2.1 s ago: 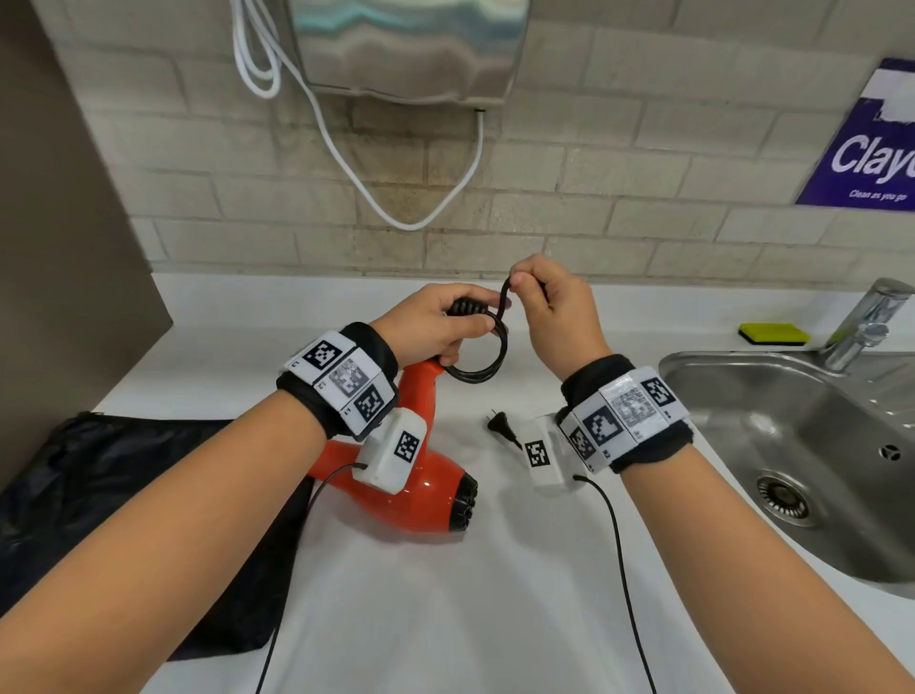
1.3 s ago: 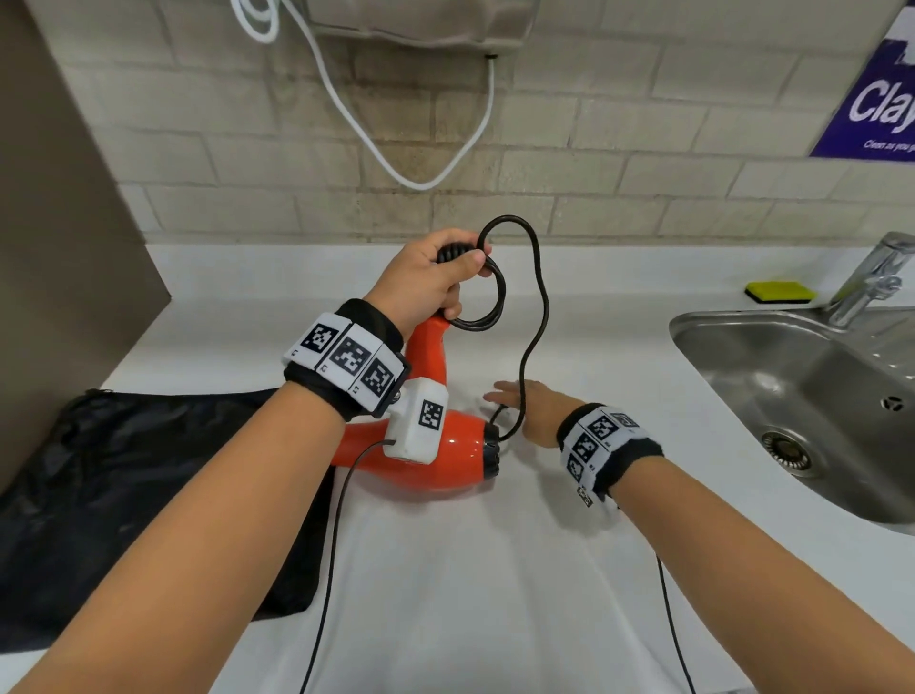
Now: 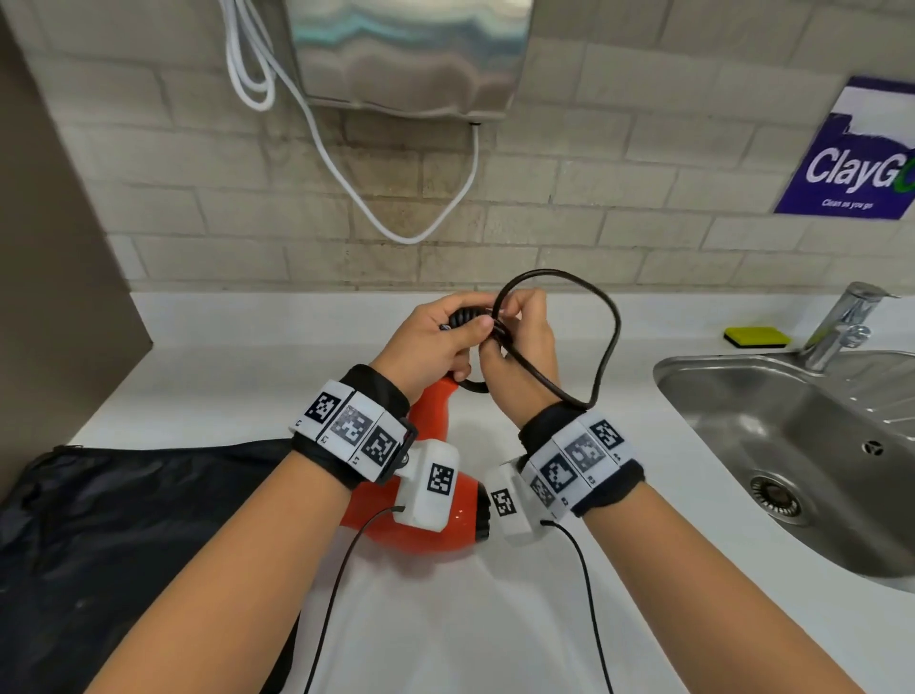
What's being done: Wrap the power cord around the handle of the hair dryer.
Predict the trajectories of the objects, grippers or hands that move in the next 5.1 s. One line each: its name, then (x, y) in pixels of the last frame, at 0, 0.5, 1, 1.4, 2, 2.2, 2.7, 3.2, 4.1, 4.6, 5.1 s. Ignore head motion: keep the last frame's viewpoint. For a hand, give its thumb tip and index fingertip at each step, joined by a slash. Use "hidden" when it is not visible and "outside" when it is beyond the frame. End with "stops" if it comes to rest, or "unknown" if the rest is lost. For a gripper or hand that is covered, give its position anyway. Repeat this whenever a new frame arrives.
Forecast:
left hand: (487, 321)/(503, 301) (459, 298)/(480, 312) (464, 303)/(484, 298) (463, 294)/(477, 307) (480, 305)/(487, 317) (488, 312)/(492, 323) (469, 318)/(478, 316) (484, 325)/(496, 320) (471, 314)/(482, 310) (500, 333)/(508, 322) (474, 309)/(483, 314)
right hand: (494, 334)/(505, 316) (536, 409)/(531, 426) (513, 305)/(494, 317) (476, 330)/(477, 294) (474, 338)/(495, 323) (458, 340)/(462, 326) (504, 324)/(500, 345) (506, 308)/(497, 305) (545, 323)/(551, 329) (491, 344)/(504, 330) (542, 416)/(541, 433)

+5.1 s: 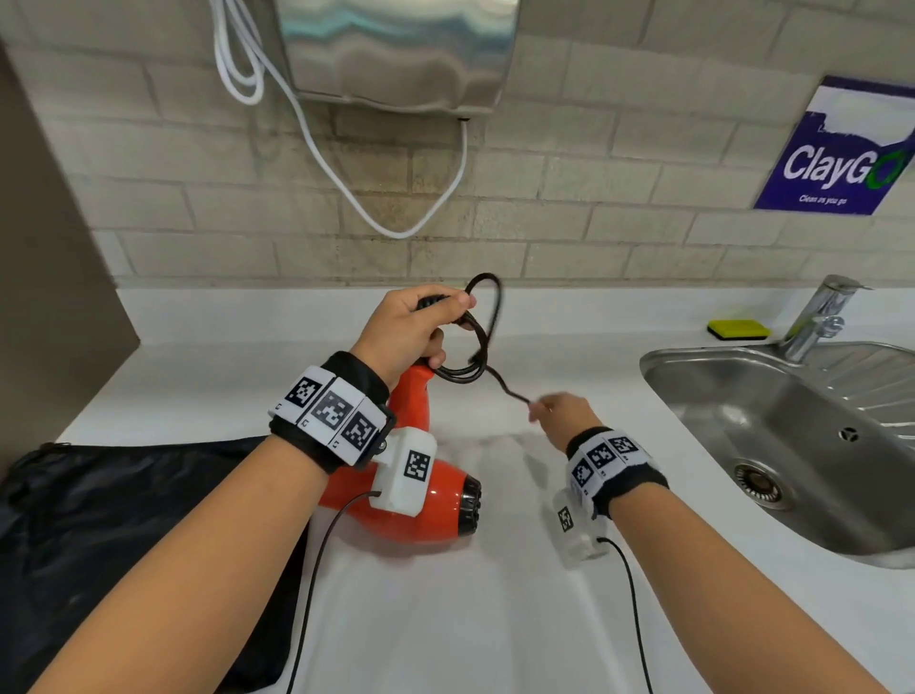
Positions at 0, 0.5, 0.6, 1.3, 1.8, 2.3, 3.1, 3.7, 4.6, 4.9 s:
left hand: (466, 300)/(475, 304) (468, 297)/(474, 304) (469, 296)/(476, 305) (483, 314)/(480, 313) (479, 305)/(475, 309) (494, 324)/(494, 321) (466, 301)/(470, 290) (480, 303)/(481, 292) (470, 299)/(472, 296) (466, 305)/(472, 291)
right hand: (532, 406)/(532, 423) (518, 281)/(491, 295) (497, 293)/(492, 299) (455, 329)/(443, 350) (492, 309)/(479, 328) (512, 298)/(504, 308) (532, 343)/(523, 343) (499, 304)/(519, 302) (487, 356)/(477, 338) (522, 417)/(515, 434)

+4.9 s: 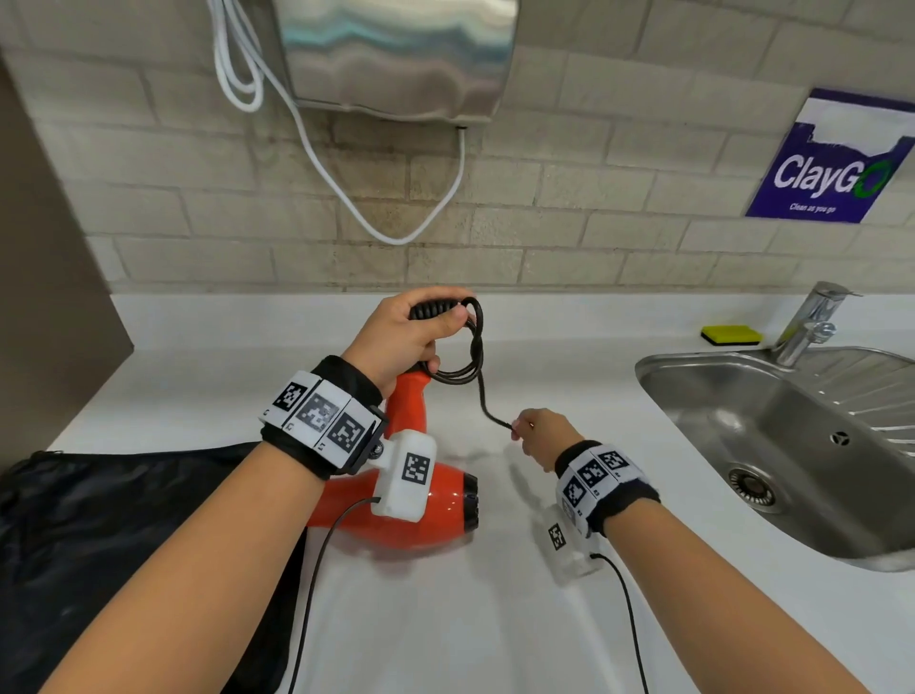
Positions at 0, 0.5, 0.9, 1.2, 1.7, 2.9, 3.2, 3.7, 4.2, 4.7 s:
left hand: (465, 312)/(472, 299) (475, 316)/(482, 309) (493, 327)/(494, 322) (481, 322)/(484, 311) (493, 342)/(501, 321) (473, 307)/(477, 298) (489, 316)/(496, 309) (475, 304)/(480, 311) (491, 313)/(499, 319) (476, 333)/(480, 319)
right hand: (520, 423)/(513, 440) (467, 329)/(491, 332) (467, 341)/(463, 381) (499, 330)/(500, 354) (503, 289)/(497, 307) (475, 346)/(491, 349) (475, 343)/(485, 327) (510, 398)/(507, 403) (463, 350)/(497, 343) (493, 362)/(497, 387)

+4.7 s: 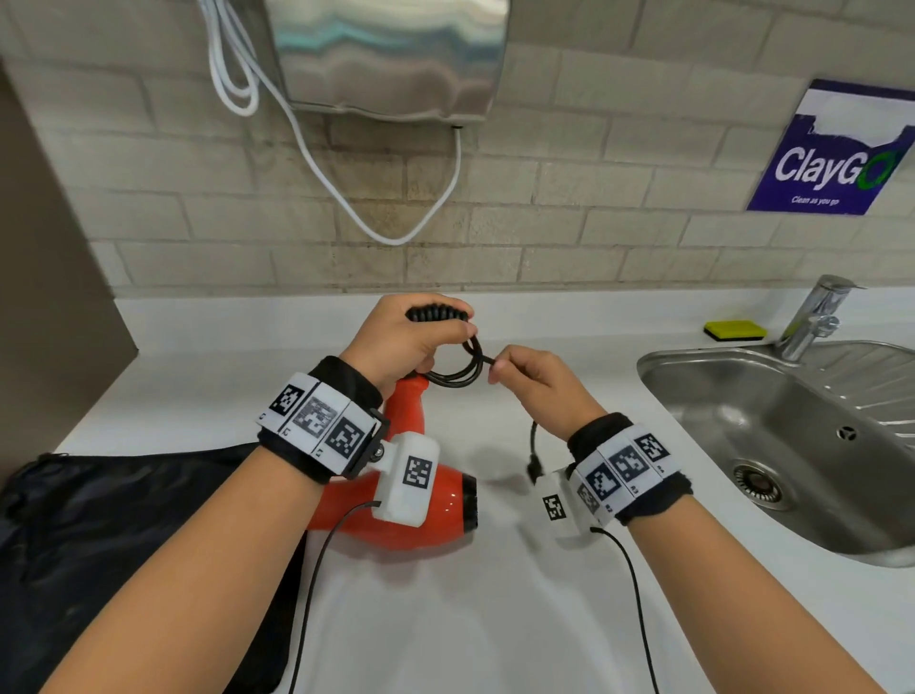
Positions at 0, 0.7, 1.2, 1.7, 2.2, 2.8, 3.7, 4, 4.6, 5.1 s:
left hand: (471, 331)/(474, 317) (492, 337)/(497, 323) (450, 308)/(454, 296) (467, 306)/(469, 301) (473, 321)/(478, 310) (482, 330)/(493, 316) (459, 321)/(479, 311) (456, 324)/(470, 320) (483, 338)/(485, 320) (478, 327)/(485, 318)
right hand: (489, 360)/(493, 384) (509, 297)/(502, 314) (519, 372)/(509, 379) (463, 341)/(475, 337) (471, 341)/(486, 343) (468, 344)/(474, 329) (472, 362)/(464, 346) (522, 370)/(488, 351) (532, 281)/(521, 299) (526, 313)/(518, 330)

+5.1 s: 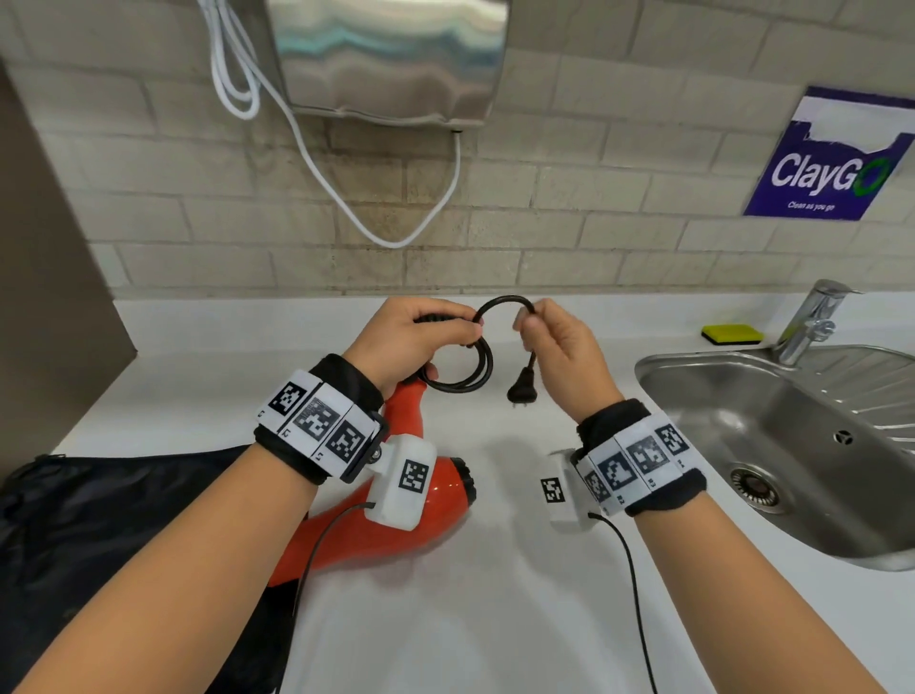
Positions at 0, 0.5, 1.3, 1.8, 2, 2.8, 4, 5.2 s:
left hand: (477, 329)/(484, 321) (460, 302)/(459, 295) (477, 316)/(481, 319) (485, 320)/(487, 317) (481, 322)/(488, 323) (497, 317)/(494, 322) (476, 302)/(478, 296) (494, 308)/(499, 313)
right hand: (524, 316)/(516, 333) (499, 330)/(506, 323) (496, 375)/(492, 396) (471, 345)/(491, 345) (465, 345)/(479, 351) (471, 346)/(502, 332) (526, 355)/(507, 358) (493, 348)/(474, 362)

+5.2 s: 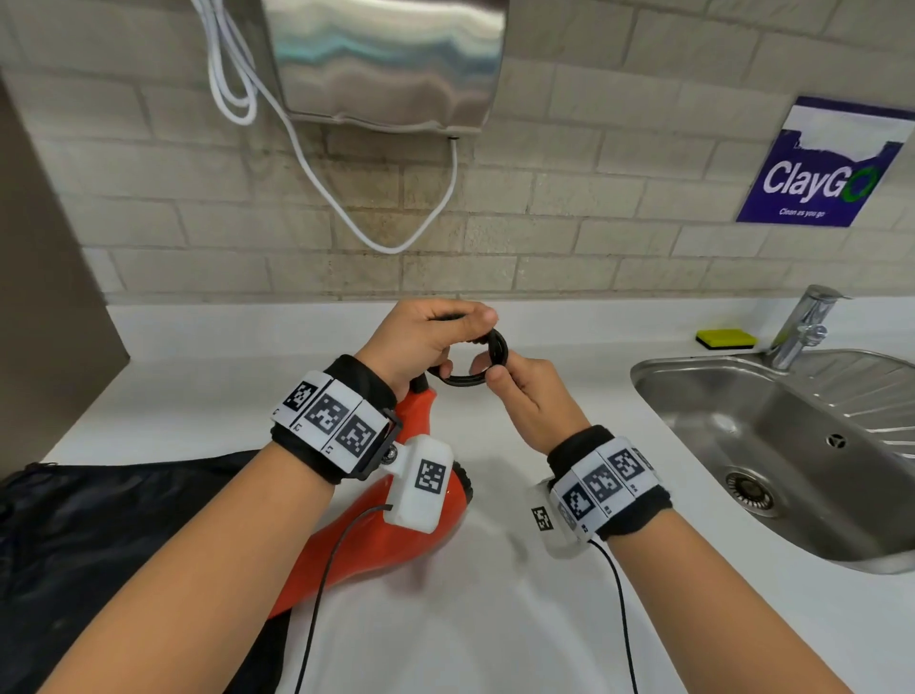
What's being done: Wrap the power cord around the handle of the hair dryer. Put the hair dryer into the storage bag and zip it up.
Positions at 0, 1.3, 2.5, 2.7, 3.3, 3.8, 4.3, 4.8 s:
red hair dryer with black cord: (392, 515) (390, 517) (402, 498) (405, 493) (420, 480) (389, 415) (379, 427) (386, 430)
left hand: (492, 315)/(497, 320) (491, 307)/(500, 310) (491, 321)/(507, 313) (475, 304)/(482, 306) (462, 432)/(449, 380) (444, 441)/(469, 414) (432, 473)/(457, 451) (445, 458)/(460, 443)
right hand: (492, 355)/(472, 369) (487, 339)/(489, 334) (481, 350)/(488, 314) (482, 352)/(478, 324) (530, 379)/(536, 363) (548, 464)/(562, 455) (531, 508)/(555, 507) (532, 511)/(548, 492)

